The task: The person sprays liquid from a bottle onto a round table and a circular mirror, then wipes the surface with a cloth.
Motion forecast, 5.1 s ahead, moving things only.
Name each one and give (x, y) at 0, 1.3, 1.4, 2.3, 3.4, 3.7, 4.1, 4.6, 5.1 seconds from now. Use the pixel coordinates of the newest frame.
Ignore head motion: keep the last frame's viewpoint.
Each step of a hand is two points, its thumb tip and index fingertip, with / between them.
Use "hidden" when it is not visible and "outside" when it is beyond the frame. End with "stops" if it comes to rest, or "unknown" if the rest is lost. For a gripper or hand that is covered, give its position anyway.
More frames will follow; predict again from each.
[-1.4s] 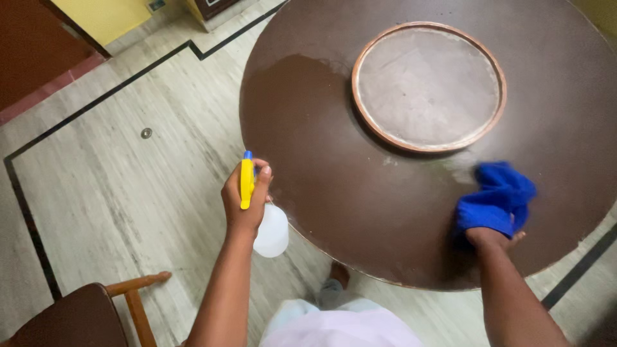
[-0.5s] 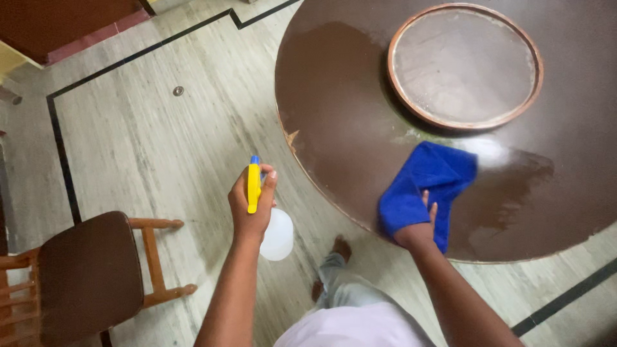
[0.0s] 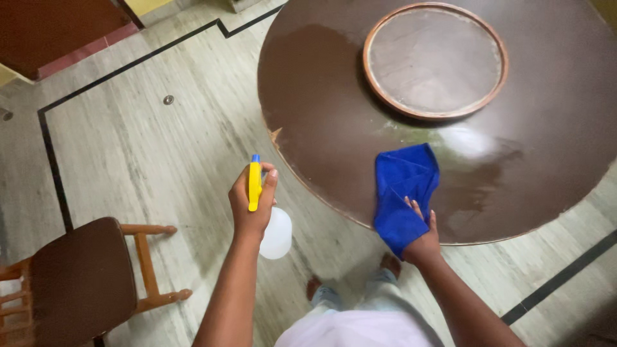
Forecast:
white spray bottle with yellow nozzle: (272, 219) (353, 312) (353, 318) outside outside outside outside outside (459, 341)
blue cleaning cloth: (405, 193) (515, 230) (509, 229) (365, 248) (437, 267) (470, 267) (527, 255) (534, 208) (503, 179)
left hand: (275, 171)/(272, 172) (349, 260)/(345, 258) (347, 268)/(342, 265) outside outside outside/(361, 346) (412, 340)/(402, 333) (452, 318)/(442, 312) (443, 293)/(433, 288)
right hand: (392, 238)/(394, 210) (491, 242)/(514, 222) (481, 242)/(504, 223) (349, 288)/(340, 261) (441, 308)/(458, 276) (465, 300)/(491, 271) (511, 272)/(544, 247) (518, 219)/(545, 189) (498, 187)/(495, 169)

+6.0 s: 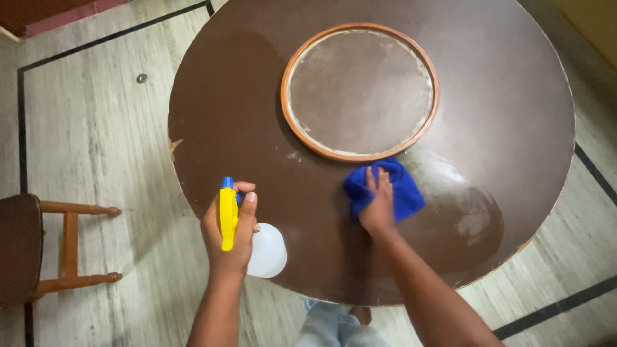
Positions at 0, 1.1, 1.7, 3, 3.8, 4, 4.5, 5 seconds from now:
white spray bottle with yellow nozzle: (257, 236) (287, 211) (349, 212) (448, 247) (474, 215) (479, 205) (471, 177) (448, 169)
blue cleaning cloth: (385, 189) (410, 191) (496, 213) (472, 237) (543, 165) (557, 156) (566, 147) (556, 147)
left hand: (254, 195)/(252, 191) (291, 168)/(290, 164) (358, 169)/(355, 166) (483, 198)/(474, 198) (512, 162)/(494, 168) (522, 161)/(505, 163) (523, 135)/(504, 137) (495, 127)/(478, 131)
right hand: (359, 192)/(370, 166) (410, 198)/(398, 170) (484, 221)/(497, 189) (489, 245)/(493, 216) (559, 167)/(568, 149) (576, 160)/(586, 143) (584, 151)/(596, 137) (572, 151)/(586, 137)

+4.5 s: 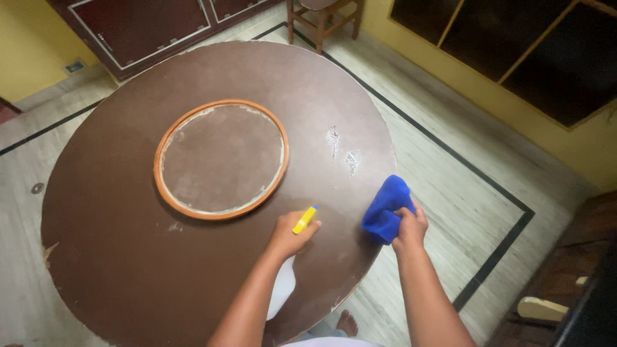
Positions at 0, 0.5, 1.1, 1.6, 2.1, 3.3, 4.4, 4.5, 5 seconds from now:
white spray bottle with yellow nozzle: (286, 270) (271, 264) (245, 255) (226, 264) (221, 288) (271, 321) (217, 326) (220, 321) (239, 288)
blue cleaning cloth: (387, 209) (379, 212) (363, 212) (344, 220) (347, 231) (370, 234) (328, 224) (328, 219) (315, 178)
left hand: (319, 222)/(310, 224) (301, 217)/(294, 221) (262, 201)/(255, 209) (246, 208)/(238, 219) (252, 237)/(247, 243) (279, 258)/(275, 263) (223, 266)/(218, 270) (223, 263)/(220, 266) (222, 239)/(218, 243)
right hand: (398, 212)/(406, 197) (388, 214)/(397, 198) (371, 215)/(380, 199) (352, 223)/(362, 206) (355, 235)/(367, 218) (381, 236)/(383, 217) (337, 224)/(342, 205) (336, 218)/(343, 199) (321, 175)/(316, 156)

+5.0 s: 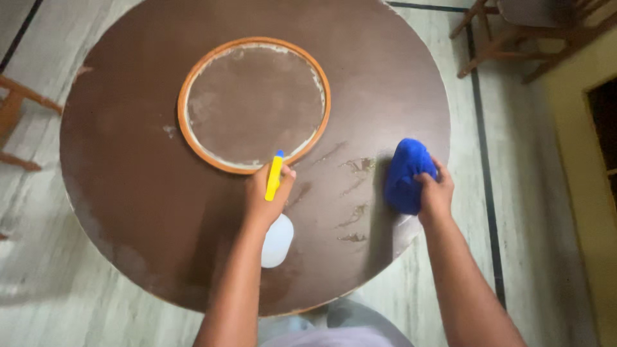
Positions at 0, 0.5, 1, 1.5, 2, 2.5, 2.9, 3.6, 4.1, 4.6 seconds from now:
white spray bottle with yellow nozzle: (278, 226) (289, 230) (257, 255) (220, 282) (206, 296) (198, 302) (209, 294) (246, 270) (234, 273) (222, 284)
blue cleaning cloth: (409, 176) (400, 156) (401, 164) (333, 191) (284, 220) (258, 208) (278, 219) (375, 200) (380, 205) (303, 247)
left hand: (293, 174)/(286, 174) (295, 180)/(290, 183) (258, 206)/(254, 208) (216, 232)/(211, 234) (201, 247)/(197, 248) (191, 250)/(187, 251) (206, 242)/(199, 244) (249, 218)/(244, 221) (237, 220)/(233, 221) (228, 231)/(223, 233)
right hand: (417, 178)/(428, 156) (408, 151)/(413, 129) (381, 169)/(389, 140) (319, 209)/(310, 182) (271, 243)/(256, 216) (253, 232)/(230, 209) (280, 244)/(253, 229) (375, 221)/(358, 194) (364, 222)/(363, 193) (291, 281)/(278, 250)

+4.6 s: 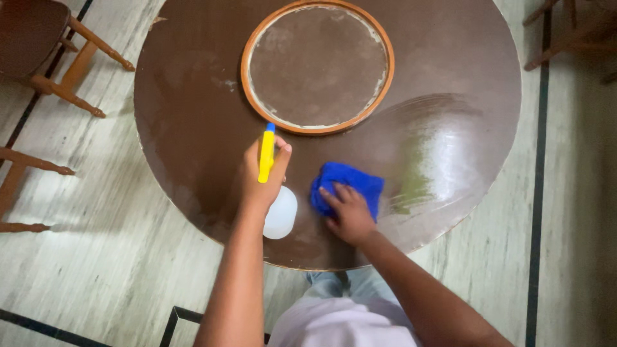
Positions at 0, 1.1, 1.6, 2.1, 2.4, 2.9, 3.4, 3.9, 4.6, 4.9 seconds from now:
white spray bottle with yellow nozzle: (279, 199) (338, 221) (334, 235) (304, 244) (289, 246) (286, 243) (296, 239) (268, 244) (192, 250) (167, 255)
blue cleaning cloth: (347, 190) (461, 170) (436, 183) (363, 222) (332, 233) (374, 225) (436, 200) (414, 201) (286, 220) (261, 215)
left hand: (289, 150)/(284, 152) (341, 166)/(336, 169) (334, 176)/(327, 180) (305, 188)/(299, 189) (294, 192)/(289, 194) (294, 188)/(288, 189) (308, 184)/(302, 186) (272, 189)/(268, 190) (188, 196)/(185, 196) (160, 203)/(157, 204)
right hand: (330, 220)/(322, 188) (451, 191)/(448, 165) (418, 198)/(415, 174) (356, 245)/(337, 225) (326, 257)/(307, 244) (384, 249)/(354, 230) (432, 215)/(427, 192) (397, 213)/(395, 192) (286, 239)/(262, 227) (263, 234)/(238, 223)

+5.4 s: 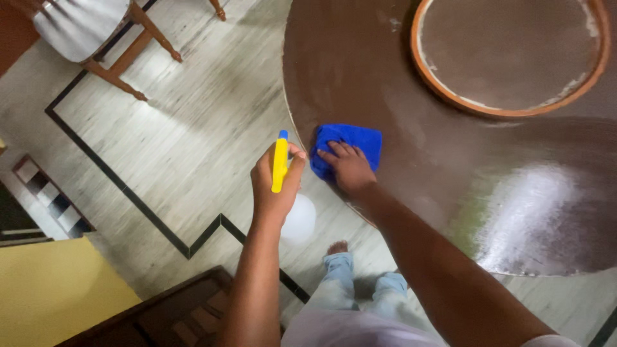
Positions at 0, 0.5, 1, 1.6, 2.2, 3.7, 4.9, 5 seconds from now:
white spray bottle with yellow nozzle: (295, 205) (296, 200) (322, 204) (360, 216) (439, 219) (473, 215) (466, 193) (457, 188)
blue cleaning cloth: (347, 151) (345, 152) (388, 208) (455, 233) (550, 227) (477, 222) (588, 180) (567, 169)
left hand: (303, 155)/(299, 157) (307, 148)/(301, 149) (340, 151)/(334, 151) (388, 162)/(380, 161) (476, 161)/(467, 161) (502, 156)/(492, 156) (496, 134)/(486, 135) (487, 129)/(477, 130)
right hand: (336, 167)/(319, 150) (328, 176)/(319, 155) (386, 231)/(364, 212) (438, 262)/(438, 222) (551, 234)/(544, 207) (476, 242)/(448, 226) (558, 181)/(572, 155) (538, 173)/(549, 145)

